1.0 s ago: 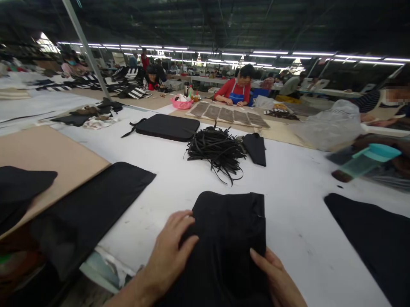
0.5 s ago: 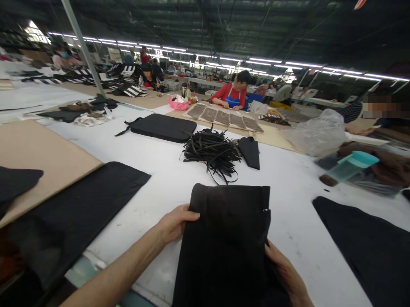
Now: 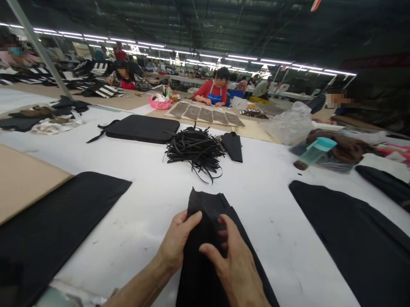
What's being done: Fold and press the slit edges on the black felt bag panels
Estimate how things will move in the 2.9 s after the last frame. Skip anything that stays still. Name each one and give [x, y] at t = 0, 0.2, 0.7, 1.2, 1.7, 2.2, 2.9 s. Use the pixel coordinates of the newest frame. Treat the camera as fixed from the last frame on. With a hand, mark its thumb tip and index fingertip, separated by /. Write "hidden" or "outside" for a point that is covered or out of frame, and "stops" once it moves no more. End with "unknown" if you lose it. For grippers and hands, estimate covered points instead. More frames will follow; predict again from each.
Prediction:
black felt bag panel with slit: [211, 252] [217, 255] [219, 264] [213, 249] [213, 264] [212, 261] [207, 267]
left hand: [204, 213]/[210, 209] [215, 223]/[220, 218] [199, 216]/[205, 211] [155, 204]/[156, 199] [169, 206]/[166, 205] [165, 195]/[163, 203] [167, 202]/[167, 192]
right hand: [209, 241]/[222, 217] [211, 240]/[221, 219] [243, 226]/[236, 233] [288, 232]/[282, 236] [281, 243]/[273, 243] [273, 218]/[276, 230] [273, 226]/[274, 235]

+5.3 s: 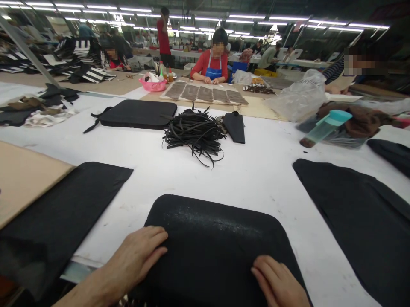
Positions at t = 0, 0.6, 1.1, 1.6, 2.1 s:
black felt bag panel with slit: [215, 260] [207, 256] [208, 254] [211, 253] [211, 252]
left hand: [164, 249]/[171, 240] [188, 200]/[184, 202] [185, 192]/[180, 198] [182, 191]/[177, 198] [175, 209]/[171, 213]

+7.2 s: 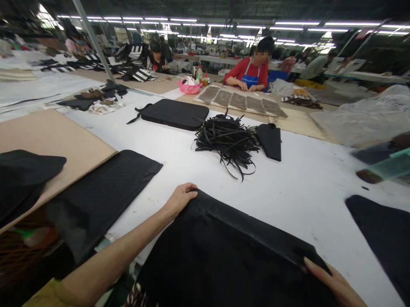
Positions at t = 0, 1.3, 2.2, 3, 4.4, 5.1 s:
black felt bag panel with slit: [221, 264] [229, 272] [232, 233] [229, 277] stops
thin black strip: hidden hidden hidden [249, 190] outside [257, 266]
long thin black strip: hidden hidden hidden [229, 182] [230, 173] [230, 173]
left hand: [197, 194]/[200, 190] [185, 218]/[204, 211] [196, 199]/[209, 199] [231, 211]/[240, 209] [305, 263]/[324, 269] [215, 237]/[209, 245]
right hand: [306, 256]/[293, 251] [321, 270]/[312, 265] [256, 193]/[244, 182] [260, 217]/[254, 222] outside [321, 299]/outside

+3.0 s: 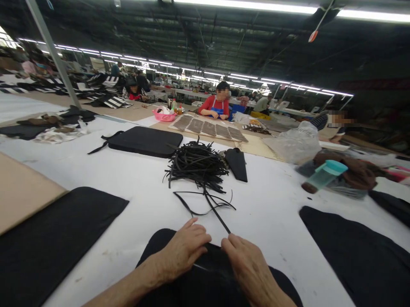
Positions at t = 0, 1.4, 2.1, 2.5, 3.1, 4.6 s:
thin black strip: [220, 219] outside outside [218, 283] [218, 279] [222, 283]
long thin black strip: [202, 212] [204, 202] stops
left hand: [204, 249]/[212, 244] [259, 303]/[276, 303] [186, 290]/[179, 305] [181, 264]/[172, 275] [181, 261]/[171, 272] unknown
right hand: [232, 250]/[227, 257] outside outside [278, 301]/outside [278, 299]/outside [273, 300]/outside

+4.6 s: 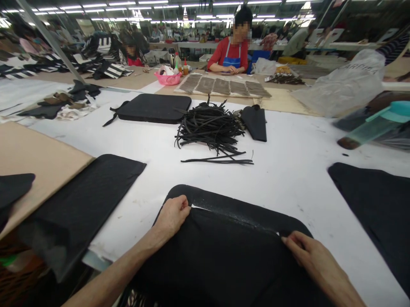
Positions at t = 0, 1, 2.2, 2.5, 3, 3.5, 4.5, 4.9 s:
thin black strip: hidden hidden hidden hidden [251, 243] [252, 258] [236, 216] [236, 214]
right hand: [283, 239]/[294, 254] [289, 239]/[298, 250] [291, 265]/[274, 243] [289, 263]/[274, 242] [286, 272]/[282, 262] [291, 250]/[280, 246] [277, 223]/[279, 231] [281, 222]/[280, 227]

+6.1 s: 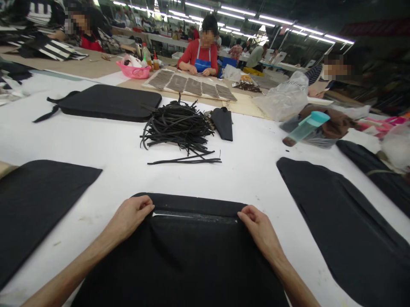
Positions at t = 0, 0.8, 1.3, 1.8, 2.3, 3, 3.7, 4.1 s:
thin black strip: [195, 211] [196, 212] [201, 212] [202, 212] [201, 211] [202, 212] stops
left hand: [155, 205]/[151, 213] [155, 205]/[151, 213] [150, 207]/[152, 212] [152, 206]/[154, 211] [152, 208]/[153, 212] [157, 213]/[164, 215] [156, 223]/[178, 209] [157, 224]/[178, 209]

